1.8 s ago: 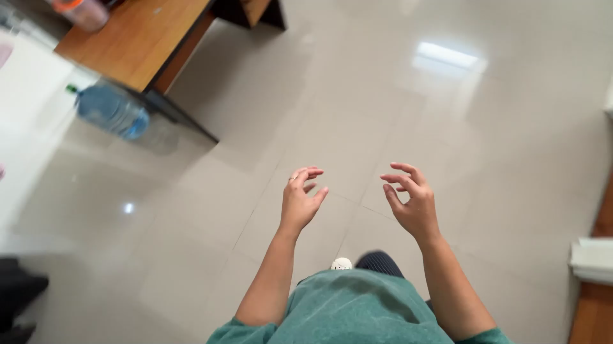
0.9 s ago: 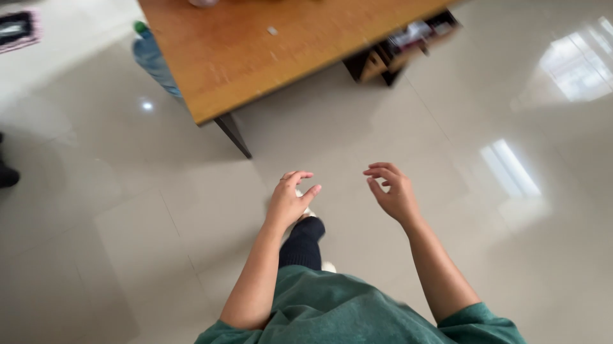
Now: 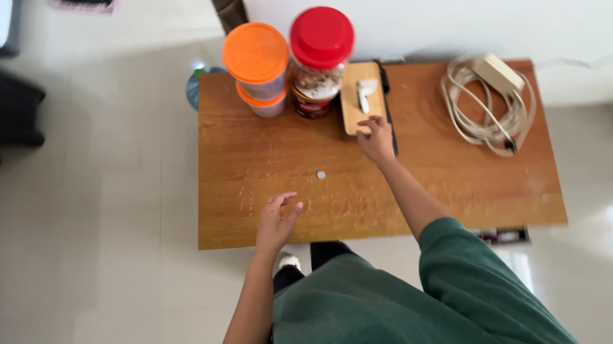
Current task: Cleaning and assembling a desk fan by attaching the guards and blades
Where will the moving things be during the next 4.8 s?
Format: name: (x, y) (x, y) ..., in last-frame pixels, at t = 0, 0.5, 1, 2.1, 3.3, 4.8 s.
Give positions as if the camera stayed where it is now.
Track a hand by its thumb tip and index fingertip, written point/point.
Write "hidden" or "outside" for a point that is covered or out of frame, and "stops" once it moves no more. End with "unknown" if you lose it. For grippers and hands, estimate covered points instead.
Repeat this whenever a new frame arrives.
white tissue: (365, 94) (338, 76) outside outside outside outside
left hand: (302, 206)/(296, 196) (268, 242)/(262, 236) outside outside outside outside
right hand: (358, 132)/(360, 124) (340, 79)/(338, 77) outside outside outside outside

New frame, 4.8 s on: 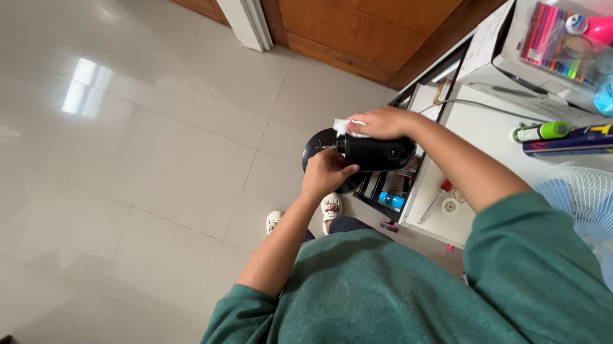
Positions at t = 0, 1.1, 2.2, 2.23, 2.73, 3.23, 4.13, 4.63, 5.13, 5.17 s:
white tissue: (347, 126) (396, 156) (377, 175) (377, 166) (398, 133) (365, 115) (347, 170) (381, 179) (392, 129) (391, 130)
black fan motor on stand: (375, 152) (381, 151) (384, 166) (382, 166) (376, 163) (382, 162) (385, 158) (383, 160) (380, 164) (379, 164)
left hand: (355, 169)/(343, 163) (352, 167)/(343, 125) (355, 169)/(341, 124) (356, 170)/(343, 123) (354, 169)/(346, 122) (343, 180)/(343, 134) (333, 173)/(343, 124) (349, 180)/(345, 121) stops
right hand: (345, 126)/(347, 123) (390, 179)/(390, 161) (377, 202)/(371, 180) (377, 191)/(372, 170) (396, 145)/(395, 153) (346, 135)/(357, 118) (350, 190)/(338, 179) (385, 160)/(389, 156) (389, 166)/(379, 147) (385, 170)/(378, 147)

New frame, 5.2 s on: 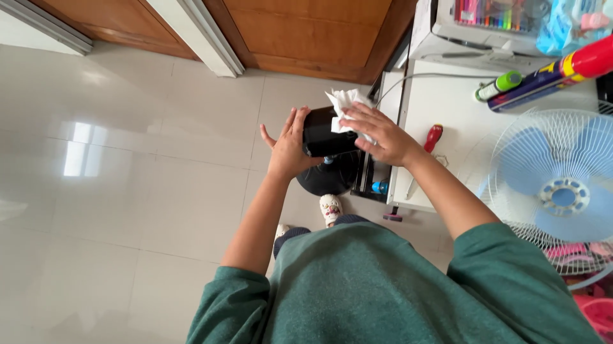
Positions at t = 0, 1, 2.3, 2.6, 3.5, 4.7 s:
white tissue: (348, 105) (312, 122) (304, 125) (331, 97) (338, 192) (438, 175)
black fan motor on stand: (329, 132) (330, 136) (343, 115) stops
left hand: (324, 165)/(307, 111) (327, 162)/(295, 116) (294, 158)/(263, 132) (273, 145)/(268, 136) (334, 194)/(335, 191) (437, 197)/(432, 183)
right hand: (351, 145)/(339, 123) (318, 135)/(312, 132) (313, 135)/(311, 141) (331, 86)/(341, 67) (332, 205)/(339, 190) (539, 216)/(567, 212)

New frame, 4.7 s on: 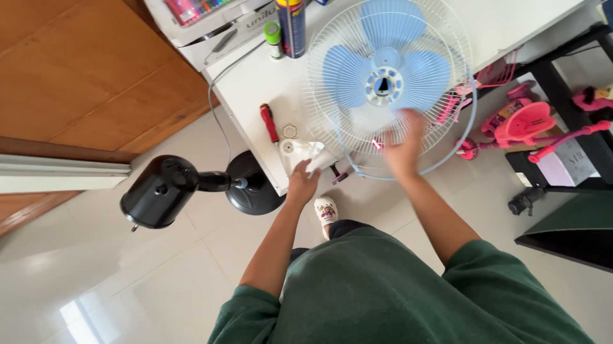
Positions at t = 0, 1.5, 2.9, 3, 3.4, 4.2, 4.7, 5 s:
white tissue: (306, 153) (340, 95) (398, 81) (399, 87) (393, 84) (397, 117) (306, 143) (312, 145)
white wire rear fan guard: (385, 84) (377, 85) (383, 79) (378, 76) (390, 74) (385, 79) (462, 58) (460, 72)
left hand: (318, 171)/(310, 161) (340, 99)/(343, 85) (391, 90)/(399, 89) (394, 96)/(401, 95) (384, 98)/(393, 97) (380, 124)/(389, 121) (307, 147)/(312, 138) (326, 168)/(331, 144)
right hand: (389, 130)/(397, 114) (464, 120)/(444, 138) (483, 111)/(461, 134) (483, 110)/(461, 133) (494, 114)/(468, 138) (494, 115)/(467, 137) (546, 126)/(512, 114) (547, 137)/(514, 137)

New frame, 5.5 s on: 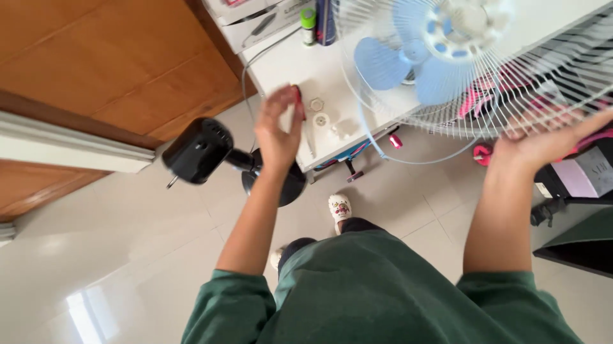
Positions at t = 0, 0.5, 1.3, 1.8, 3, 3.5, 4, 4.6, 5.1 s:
white wire rear fan guard: (466, 29) (204, 90) (189, 202) (181, 185) (171, 203) (167, 196) (175, 186) (178, 182) (170, 185)
black fan motor on stand: (198, 150) (198, 150) (198, 150) (198, 150) (212, 151) (218, 148) (224, 144) (226, 140) (221, 141)
left hand: (300, 107)/(296, 94) (143, 168)/(169, 128) (89, 296)/(139, 217) (133, 217)/(127, 214) (162, 233)/(160, 204) (160, 225)/(158, 196) (166, 191)/(169, 168) (168, 177)/(174, 157) (156, 191)/(160, 165)
right hand: (612, 114)/(585, 91) (279, 188)/(315, 161) (258, 102)/(257, 89) (244, 177)/(224, 159) (237, 178)/(219, 158) (240, 176)/(224, 160) (244, 178)/(227, 159) (244, 175)/(224, 159) (262, 146)/(247, 114)

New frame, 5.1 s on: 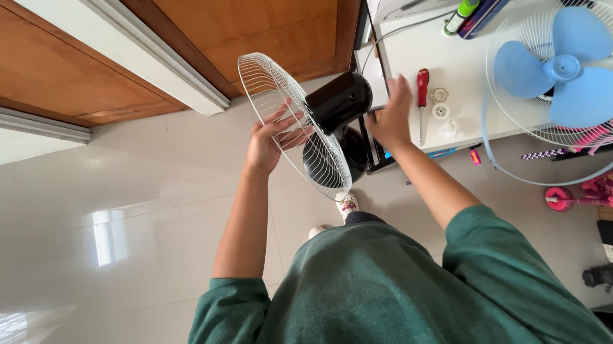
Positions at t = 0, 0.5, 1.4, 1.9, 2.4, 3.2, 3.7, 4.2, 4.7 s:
white wire rear fan guard: (297, 124) (300, 125) (307, 119) (309, 119) (306, 123) (305, 123) (309, 119) (310, 123) (303, 126)
left hand: (286, 125)/(292, 103) (288, 128)/(296, 104) (293, 119)/(302, 97) (293, 121)/(302, 99) (284, 132)/(295, 110) (286, 129)/(299, 105) (298, 117)/(310, 95) (305, 109)/(309, 88) (317, 97)/(326, 77)
right hand: (374, 119)/(382, 82) (361, 128)/(333, 71) (363, 127)/(340, 85) (363, 127)/(342, 83) (365, 128)/(343, 83) (364, 127)/(342, 80) (364, 125)/(346, 71) (373, 102)/(378, 65) (340, 168)/(338, 126)

